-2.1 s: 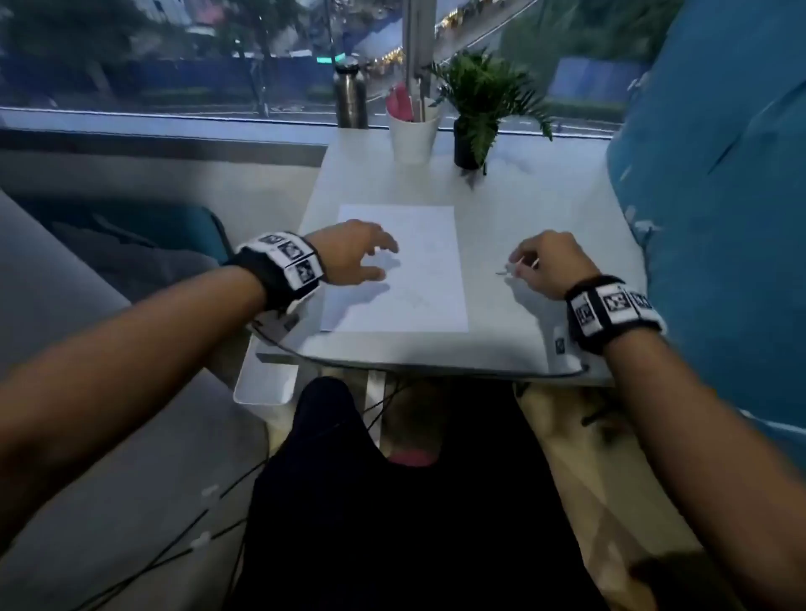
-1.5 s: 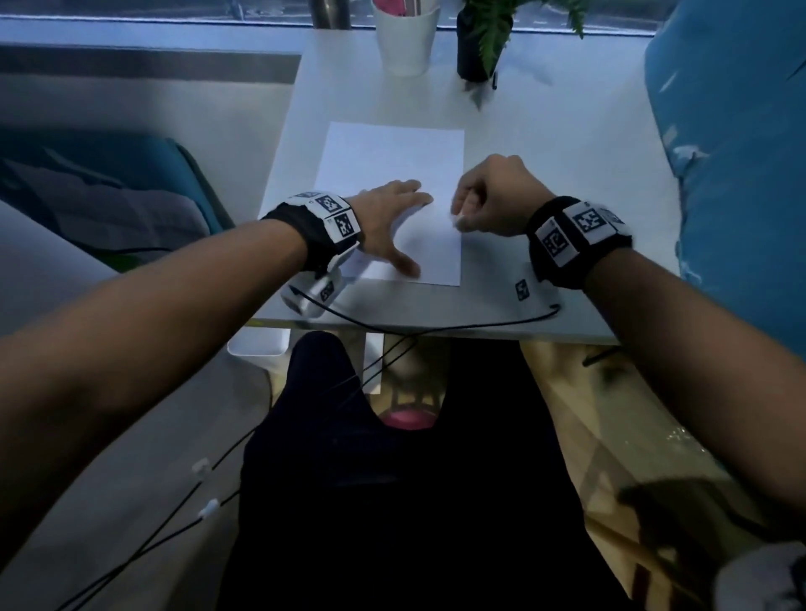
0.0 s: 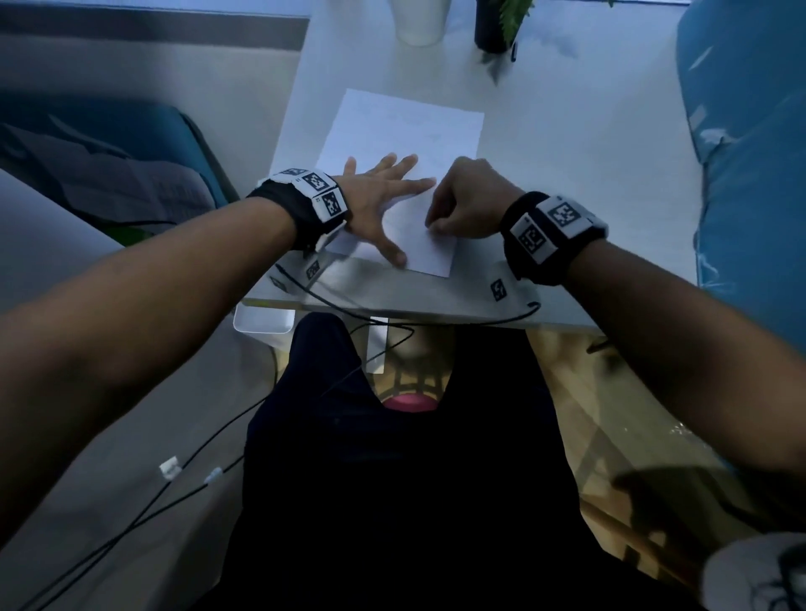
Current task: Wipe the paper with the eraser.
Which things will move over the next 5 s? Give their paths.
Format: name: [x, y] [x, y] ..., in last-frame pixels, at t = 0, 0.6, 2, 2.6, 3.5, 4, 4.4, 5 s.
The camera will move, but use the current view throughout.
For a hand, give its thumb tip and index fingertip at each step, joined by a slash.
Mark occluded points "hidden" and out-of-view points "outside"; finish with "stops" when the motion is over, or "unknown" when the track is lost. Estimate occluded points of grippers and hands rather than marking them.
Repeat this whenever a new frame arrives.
white sheet of paper: [395, 176] [459, 194] [454, 191] [457, 193] [461, 188] stops
left hand: [407, 266]/[432, 177] [401, 266]/[416, 176] [402, 270]/[415, 174] [400, 270]/[415, 176] [405, 268]/[411, 174] [406, 267]/[410, 172] [402, 267]/[414, 169] [407, 268]/[426, 171]
right hand: [432, 230]/[425, 227] [434, 204]/[429, 201] [434, 191]/[427, 191] [425, 195]/[419, 197] [411, 207]/[415, 213] [409, 211]/[416, 218] [440, 185]/[436, 188] [430, 189]/[435, 197]

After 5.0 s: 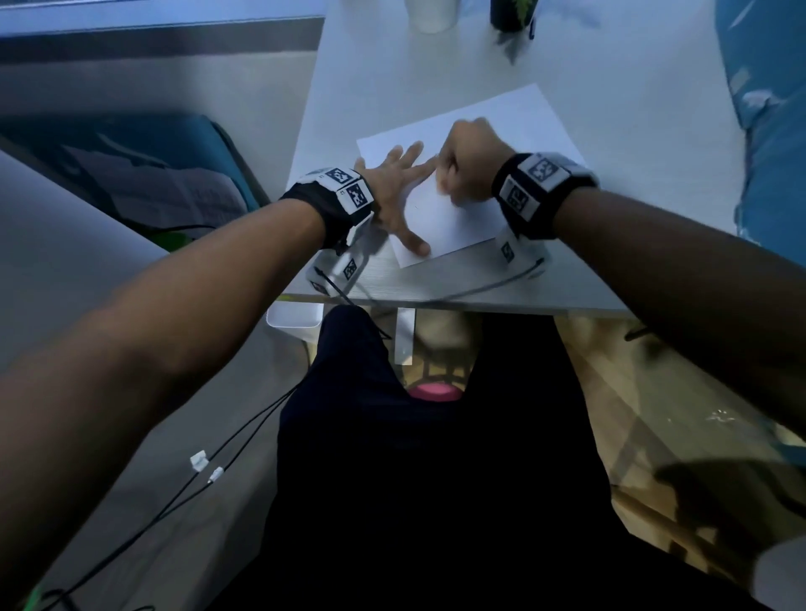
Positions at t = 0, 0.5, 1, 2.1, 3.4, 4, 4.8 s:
white sheet of paper: [475, 171] [475, 169] [475, 168] [425, 152] [409, 168] stops
left hand: [425, 257]/[441, 159] [424, 257]/[440, 161] [430, 256]/[441, 160] [406, 232]/[375, 212] [458, 245]/[470, 161] stops
right hand: [444, 177]/[450, 185] [441, 189]/[450, 199] [444, 198]/[452, 209] [473, 188]/[467, 186] [479, 181]/[483, 184] [480, 176]/[489, 169] [469, 174]/[486, 165]

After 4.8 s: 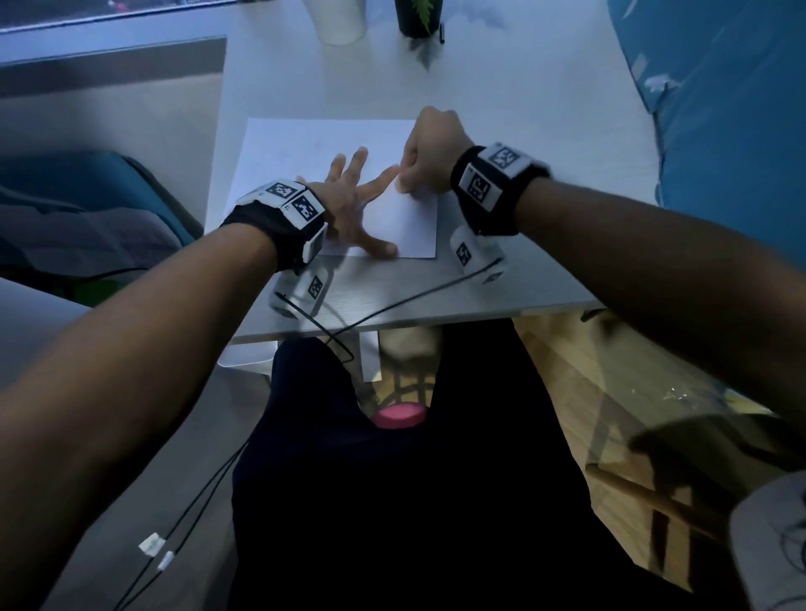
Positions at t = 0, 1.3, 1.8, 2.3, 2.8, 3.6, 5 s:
left hand: [396, 259]/[396, 170] [396, 261]/[387, 168] [393, 260]/[383, 171] [395, 262]/[382, 161] [392, 263]/[383, 165] [389, 254]/[399, 205] [346, 260]/[354, 163]
right hand: [399, 185]/[415, 174] [382, 200]/[406, 193] [366, 218]/[386, 213] [375, 206]/[392, 199] [372, 196]/[383, 185] [408, 182]/[409, 169] [362, 181]/[363, 180]

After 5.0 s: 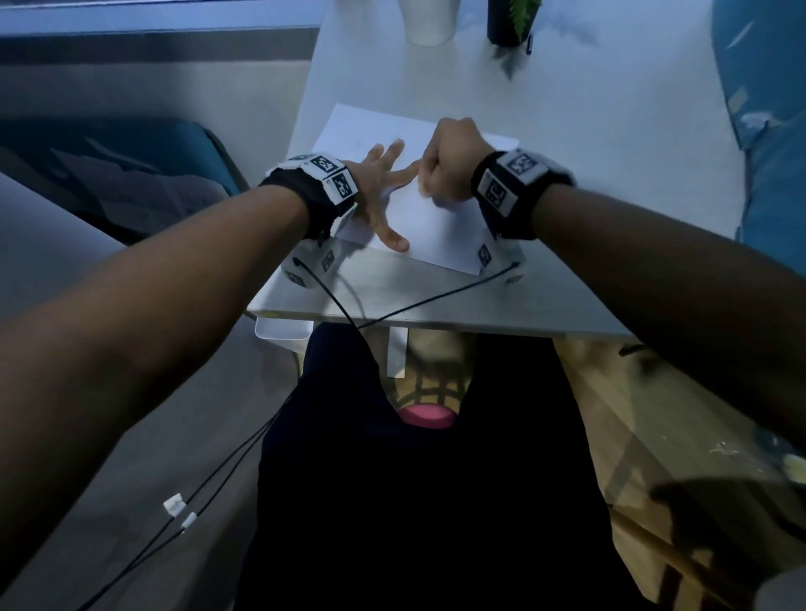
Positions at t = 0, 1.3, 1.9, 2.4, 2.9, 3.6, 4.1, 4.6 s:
white sheet of paper: [409, 185] [403, 179] [401, 180] [400, 181] [413, 193] [392, 188] stops
left hand: [400, 255]/[423, 161] [395, 239]/[439, 155] [395, 240]/[439, 162] [396, 241]/[439, 164] [378, 231]/[418, 183] [426, 247]/[433, 170] [425, 251]/[439, 169] [427, 253]/[441, 166]
right hand: [431, 181]/[431, 179] [433, 194]/[441, 194] [433, 183]/[443, 167] [427, 185]/[436, 170] [471, 188]/[471, 181] [458, 201]/[460, 190] [432, 198]/[437, 194] [428, 206]/[433, 202]

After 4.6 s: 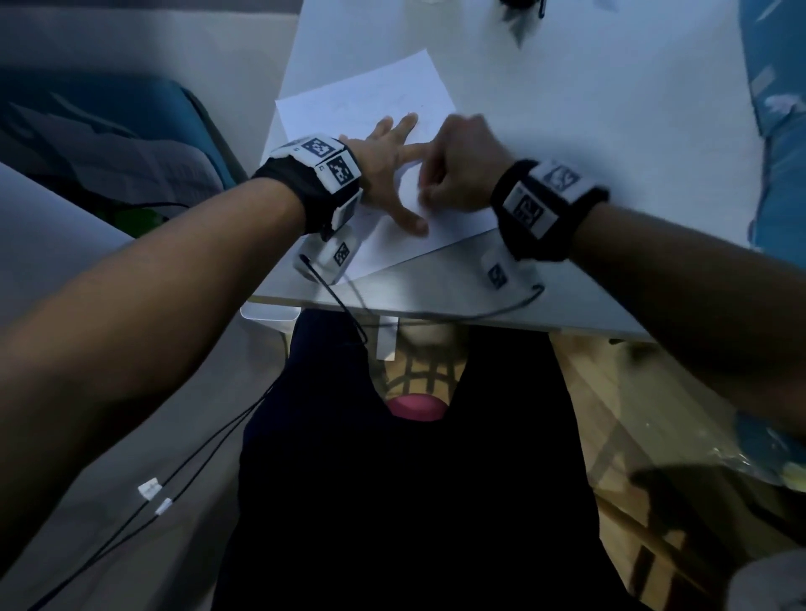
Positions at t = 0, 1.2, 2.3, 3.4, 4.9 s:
white sheet of paper: [382, 161] [394, 163] [397, 166] [395, 159] [417, 150]
left hand: [423, 237]/[442, 141] [420, 241]/[439, 132] [413, 246]/[438, 138] [411, 240]/[426, 139] [436, 226]/[435, 127]
right hand: [426, 186]/[431, 180] [442, 158]/[461, 158] [433, 147]/[431, 145] [450, 150]/[463, 162] [468, 150]/[465, 148]

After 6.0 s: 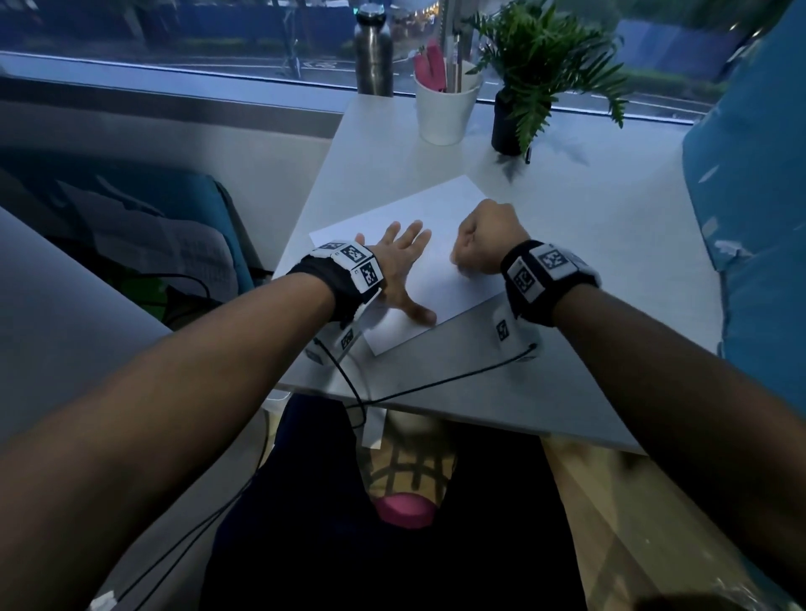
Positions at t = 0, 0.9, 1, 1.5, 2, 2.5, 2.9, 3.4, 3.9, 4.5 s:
left hand: [435, 325]/[425, 232] [426, 326]/[424, 229] [427, 325]/[424, 229] [426, 327]/[426, 230] [443, 321]/[441, 249] [428, 309]/[412, 226] [429, 308]/[407, 221] [431, 313]/[415, 221] [430, 315]/[415, 223] [408, 275]/[380, 214]
right hand: [463, 248]/[465, 261] [440, 264]/[439, 270] [447, 234]/[450, 241] [431, 272]/[437, 276] [485, 261]/[483, 262] [466, 259]/[472, 250] [415, 258]/[419, 263] [424, 243]/[433, 253] [429, 243]/[434, 246] [492, 265]/[488, 262]

